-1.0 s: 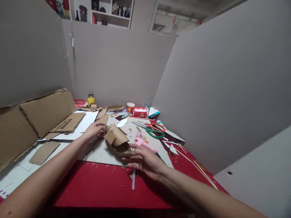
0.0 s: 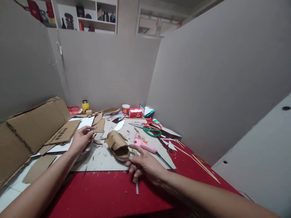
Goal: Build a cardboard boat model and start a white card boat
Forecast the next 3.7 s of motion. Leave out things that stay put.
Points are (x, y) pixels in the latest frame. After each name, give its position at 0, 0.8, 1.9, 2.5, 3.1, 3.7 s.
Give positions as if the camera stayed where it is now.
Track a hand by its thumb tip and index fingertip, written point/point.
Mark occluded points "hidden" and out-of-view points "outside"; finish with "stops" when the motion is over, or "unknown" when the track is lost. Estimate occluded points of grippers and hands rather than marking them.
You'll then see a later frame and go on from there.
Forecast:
left hand: (97, 131)/(94, 130) (92, 128)/(90, 125) outside (142, 176)/(147, 157) (151, 198)/(153, 166) (150, 214)/(150, 174)
right hand: (128, 157)/(129, 148) (140, 151)/(139, 156) (157, 165)/(164, 182) (144, 166)/(140, 155) (157, 163)/(154, 170) (156, 168)/(149, 168)

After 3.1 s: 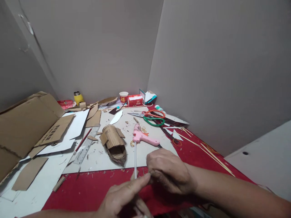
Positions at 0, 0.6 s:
left hand: outside/(150, 176) outside/(147, 186)
right hand: (155, 173)/(152, 181) (154, 183)/(145, 177)

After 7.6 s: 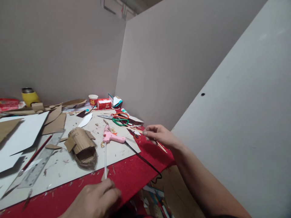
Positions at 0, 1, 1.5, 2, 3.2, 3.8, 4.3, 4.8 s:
pointed wooden skewer: (139, 131) (120, 145) (107, 155) (106, 152) (121, 136) (100, 172) (103, 182) (102, 183)
left hand: (113, 200)/(124, 197) (111, 172)/(112, 174) (106, 163)/(108, 156) (108, 169)/(108, 153) (116, 182)/(118, 165) (102, 164)/(106, 159) (108, 166)/(110, 159) (110, 167)/(112, 168)
right hand: (142, 132)/(146, 137) (128, 156)/(131, 157) (115, 165)/(115, 168) (117, 165)/(117, 168) (129, 153)/(128, 157) (127, 157)/(128, 163) (136, 126)/(138, 128) (135, 127)/(136, 126)

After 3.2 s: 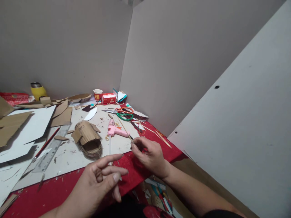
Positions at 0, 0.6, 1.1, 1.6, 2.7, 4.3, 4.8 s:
pointed wooden skewer: (125, 129) (104, 162) (107, 171) (106, 172) (111, 158) hidden (118, 147)
short wooden skewer: hidden hidden (135, 122) (137, 121) hidden (152, 126) (124, 146)
left hand: (120, 171)/(122, 156) (107, 154)/(111, 151) (112, 157)/(114, 151) (114, 158)/(116, 159) (114, 158)/(116, 163) (140, 116)/(140, 116) (120, 136)/(118, 139)
right hand: (132, 146)/(132, 150) (131, 149)/(132, 155) (140, 120)/(142, 123) (139, 121)/(140, 120) (133, 121)/(133, 120) (148, 123)/(148, 124) (119, 144)/(119, 144)

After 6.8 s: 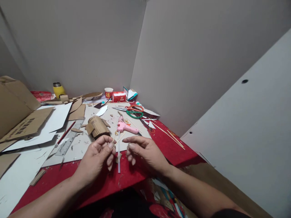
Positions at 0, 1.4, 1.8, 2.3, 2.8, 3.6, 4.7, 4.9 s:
pointed wooden skewer: (113, 143) (120, 150) (126, 162) (120, 155) (122, 159) (120, 157) (123, 164) (123, 163)
yellow rubber band: (116, 133) (116, 133) (116, 133) (116, 133) (119, 133) (124, 133) (133, 121) (124, 137)
left hand: (117, 143)/(115, 145) (121, 148)/(121, 154) (120, 145)/(118, 156) (118, 145)/(114, 153) (121, 146)/(114, 156) (116, 145)/(115, 153) (120, 150)/(120, 155) (120, 151)/(120, 158)
right hand: (128, 146)/(123, 143) (121, 153)/(123, 157) (120, 162)/(124, 160) (131, 139)/(135, 146) (116, 133)/(117, 132) (121, 125)/(123, 129) (133, 116)/(134, 119) (123, 133)/(124, 135)

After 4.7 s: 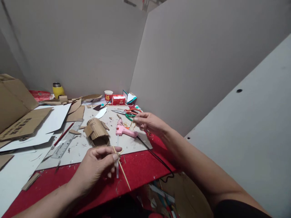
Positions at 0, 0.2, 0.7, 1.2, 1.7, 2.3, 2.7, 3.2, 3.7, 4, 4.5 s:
short wooden skewer: hidden hidden hidden hidden hidden hidden hidden (150, 124) (135, 146) (124, 153) (121, 155)
yellow rubber band: (133, 125) (124, 141) (121, 151) (121, 156) hidden hidden hidden hidden (130, 147) (126, 157) (124, 162)
left hand: (119, 154)/(119, 159) (119, 155)/(119, 162) (119, 153)/(119, 159) (118, 153)/(119, 158) (118, 153)/(119, 156) (119, 153)/(118, 159) (119, 152)/(118, 159) (120, 154)/(117, 162) (117, 153)/(118, 156) (121, 158)/(119, 165) (119, 157)/(118, 163)
right hand: (133, 120)/(134, 123) (123, 136)/(124, 139) (116, 146)/(119, 149) (119, 146)/(122, 152) (136, 113)/(137, 118) (151, 131)/(150, 131) (152, 137)/(152, 137) (157, 128)/(159, 130) (139, 145)/(131, 138) (128, 153)/(124, 148) (125, 162)/(123, 160)

